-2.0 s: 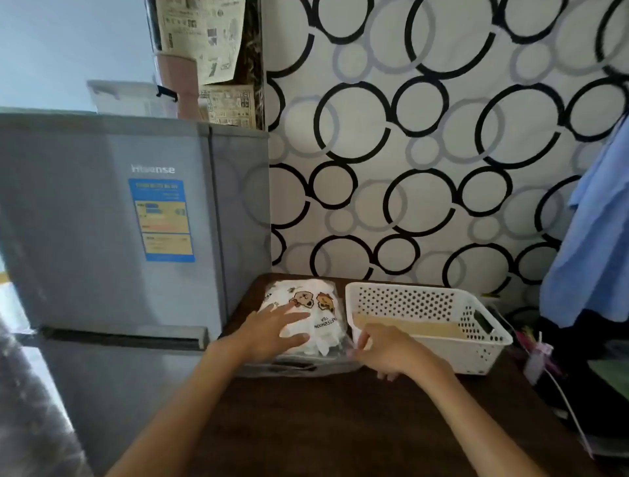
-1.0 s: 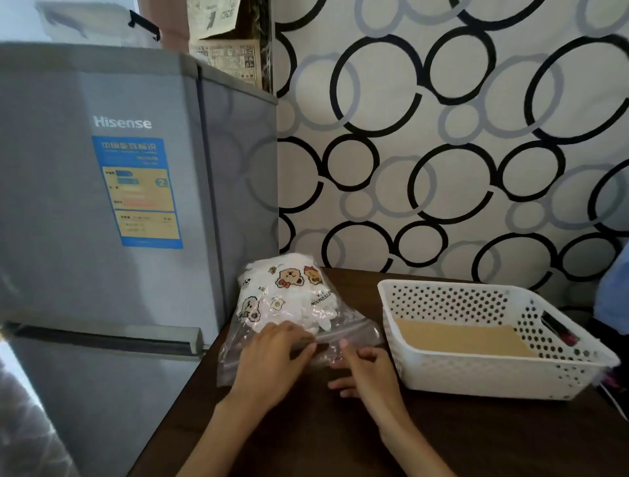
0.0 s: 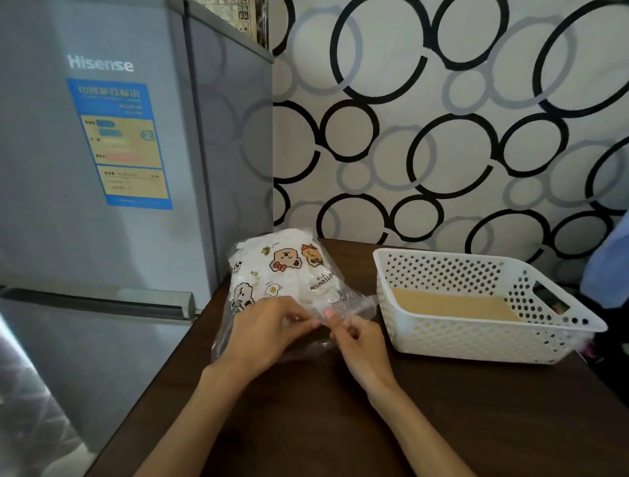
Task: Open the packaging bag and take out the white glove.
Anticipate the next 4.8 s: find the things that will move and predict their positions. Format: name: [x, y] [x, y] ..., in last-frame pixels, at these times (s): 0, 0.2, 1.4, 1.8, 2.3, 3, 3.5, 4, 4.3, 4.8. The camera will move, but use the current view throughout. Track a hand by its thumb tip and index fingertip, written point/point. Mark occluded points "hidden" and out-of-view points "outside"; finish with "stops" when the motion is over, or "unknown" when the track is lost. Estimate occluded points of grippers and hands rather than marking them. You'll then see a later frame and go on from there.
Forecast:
clear plastic bag with cartoon print: [285, 285] [284, 284] [287, 289] [280, 282] [280, 284] [273, 286] [269, 293] [290, 291] [292, 279] [295, 273]
left hand: [322, 321]/[318, 318] [310, 304]/[312, 302] [329, 316]/[330, 324] [315, 286]/[313, 285] [281, 326]/[273, 283] [226, 312]/[165, 292] [236, 345]/[200, 285] [272, 284]/[277, 298] [289, 283]/[311, 281] [299, 301]/[308, 274]
right hand: [325, 309]/[331, 339] [318, 320]/[334, 351] [322, 322]/[316, 342] [315, 336]/[334, 337] [316, 325]/[305, 295] [306, 284]/[302, 272] [287, 251]/[285, 245] [308, 343]/[300, 325] [319, 314]/[316, 316] [327, 317]/[332, 315]

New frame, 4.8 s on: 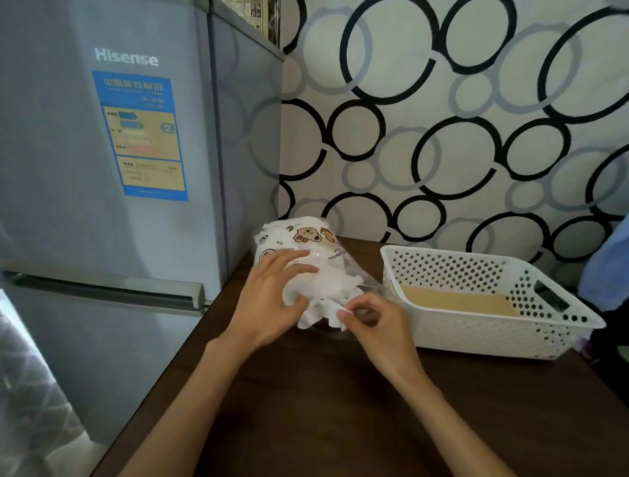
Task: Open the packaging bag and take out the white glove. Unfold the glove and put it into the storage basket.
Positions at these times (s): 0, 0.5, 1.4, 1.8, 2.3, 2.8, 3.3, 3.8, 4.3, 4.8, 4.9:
clear plastic bag with cartoon print: [307, 266] [305, 266] [304, 267] [310, 262] [304, 254] [303, 263] [297, 268] [292, 270] stops
white perforated storage basket: [482, 303] [482, 303] [482, 303] [482, 303] [482, 303] [482, 303] [482, 303] [482, 303] [460, 308] stops
white glove: [329, 305] [337, 299] [326, 314] [303, 298] [306, 298] [324, 307] [372, 273] [479, 253] [463, 298] [437, 299] [431, 296]
left hand: [310, 292]/[319, 267] [315, 296]/[314, 293] [321, 308]/[324, 305] [288, 260]/[286, 249] [303, 267]/[307, 257] [299, 315]/[303, 283] [309, 316]/[303, 286] [395, 261]/[400, 257] [376, 290]/[378, 256] [441, 275]/[425, 278] [418, 270]/[417, 269]
right hand: [337, 308]/[342, 307] [371, 281]/[366, 274] [330, 305]/[320, 295] [336, 304]/[333, 306] [308, 291]/[316, 276] [346, 295]/[344, 291] [393, 244]/[380, 242] [495, 220]/[481, 212] [460, 266]/[449, 266] [427, 269]/[428, 261] [437, 291]/[429, 268]

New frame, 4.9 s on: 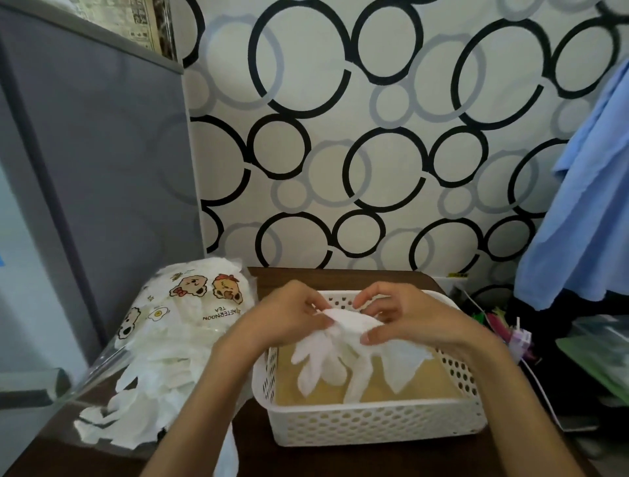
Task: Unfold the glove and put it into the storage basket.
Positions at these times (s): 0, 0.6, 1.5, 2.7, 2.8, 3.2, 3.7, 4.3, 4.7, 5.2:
white glove: [354, 349] [374, 303] [391, 290] [373, 365] [374, 366] [373, 368] [367, 364] [363, 365] [351, 384] [351, 384]
left hand: [336, 317]/[338, 312] [337, 275]/[325, 307] [324, 266]/[333, 284] [323, 382]/[316, 366] [329, 381]/[321, 364] [304, 340]/[311, 338] [317, 365]/[328, 337] [311, 390]/[322, 363] [215, 352]/[225, 342] [192, 330]/[190, 342]
right hand: [358, 344]/[349, 313] [409, 250]/[400, 264] [442, 229]/[428, 244] [424, 346]/[402, 318] [427, 347]/[405, 318] [428, 357]/[407, 325] [427, 386]/[393, 356] [407, 394]/[375, 356] [309, 352]/[292, 339] [206, 377]/[197, 367]

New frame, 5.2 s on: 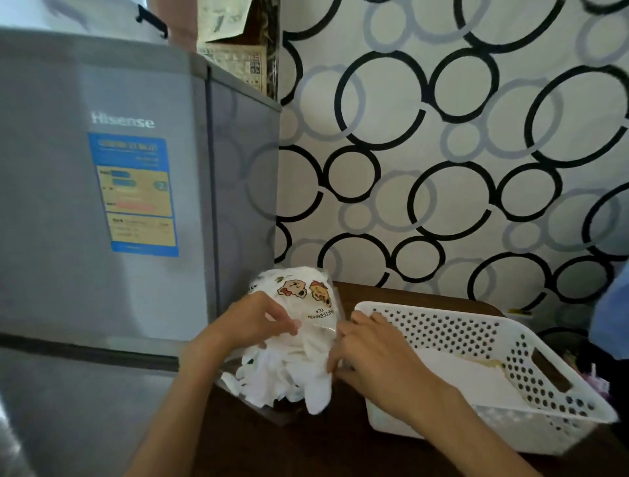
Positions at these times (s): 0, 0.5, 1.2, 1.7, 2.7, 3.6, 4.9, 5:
white glove: [314, 379] [334, 377] [318, 324] [332, 317] [367, 321] [510, 281] [461, 368] [461, 364]
left hand: [302, 322]/[299, 333] [295, 342]/[310, 321] [307, 272]/[311, 276] [334, 276]/[329, 276] [338, 297]/[330, 318] [427, 238]/[423, 254] [415, 391]/[411, 354] [413, 385]/[410, 349]
right hand: [325, 359]/[313, 352] [326, 373]/[304, 344] [314, 316]/[327, 296] [307, 340]/[329, 271] [419, 299]/[405, 304] [558, 229]/[558, 262] [486, 409]/[462, 366] [483, 402]/[459, 358]

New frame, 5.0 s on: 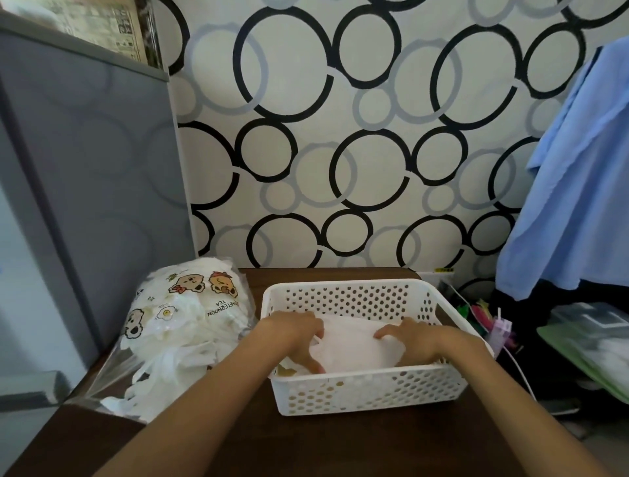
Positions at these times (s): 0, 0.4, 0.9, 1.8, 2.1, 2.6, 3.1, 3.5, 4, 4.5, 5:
white glove: [354, 344] [308, 337] stops
white glove: hidden hidden [176, 379] [184, 368] [184, 357] [196, 331] [164, 309] [151, 302] [224, 306] [240, 320] [347, 282]
left hand: [322, 370]/[323, 331] [255, 302]/[260, 282] [166, 337]/[159, 349] [200, 355]/[193, 334] [185, 328]/[185, 323] [190, 292]/[186, 294] [159, 260]/[176, 255] [153, 255]/[158, 258] [176, 306]/[180, 261] [236, 306]/[237, 295] [333, 241]/[337, 260]
right hand: [391, 372]/[372, 332] [368, 325]/[358, 304] [204, 346]/[198, 319] [196, 331]/[198, 325] [200, 328]/[200, 314] [213, 274]/[213, 271] [165, 322]/[192, 283] [222, 270]/[208, 301] [252, 276]/[241, 271] [263, 290]/[258, 280] [386, 229]/[381, 234]

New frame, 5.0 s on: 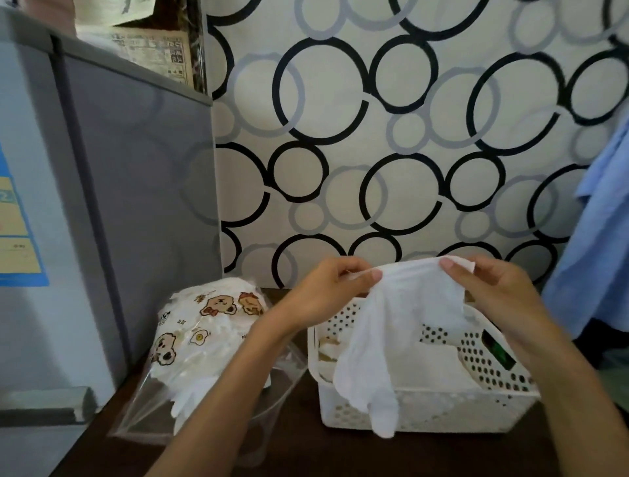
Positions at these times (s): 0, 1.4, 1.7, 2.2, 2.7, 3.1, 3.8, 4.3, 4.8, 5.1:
clear plastic bag with cartoon print: [206, 349] [206, 349] [206, 349] [206, 349] [206, 349] [211, 348] [174, 366] stops
white glove: [398, 315] [397, 360] [400, 359] [398, 363] [362, 378] stops
white glove: hidden hidden hidden hidden [214, 406] [212, 388] [243, 357] [263, 352] [227, 359] [274, 334]
left hand: [380, 269]/[382, 289] [397, 316]/[386, 302] [350, 345]/[353, 337] [356, 389]/[364, 358] [237, 366]/[230, 335] [201, 346]/[204, 351] [237, 342]/[246, 328] [245, 360]/[263, 306] [258, 305]/[260, 306] [264, 303]/[268, 312]
right hand: [438, 259]/[432, 264] [431, 350]/[441, 328] [456, 359]/[448, 336] [435, 398]/[409, 357] [355, 347]/[337, 330] [230, 384]/[225, 357] [250, 307]/[257, 324] [277, 284]/[259, 306] [240, 323]/[243, 294] [321, 280]/[305, 293]

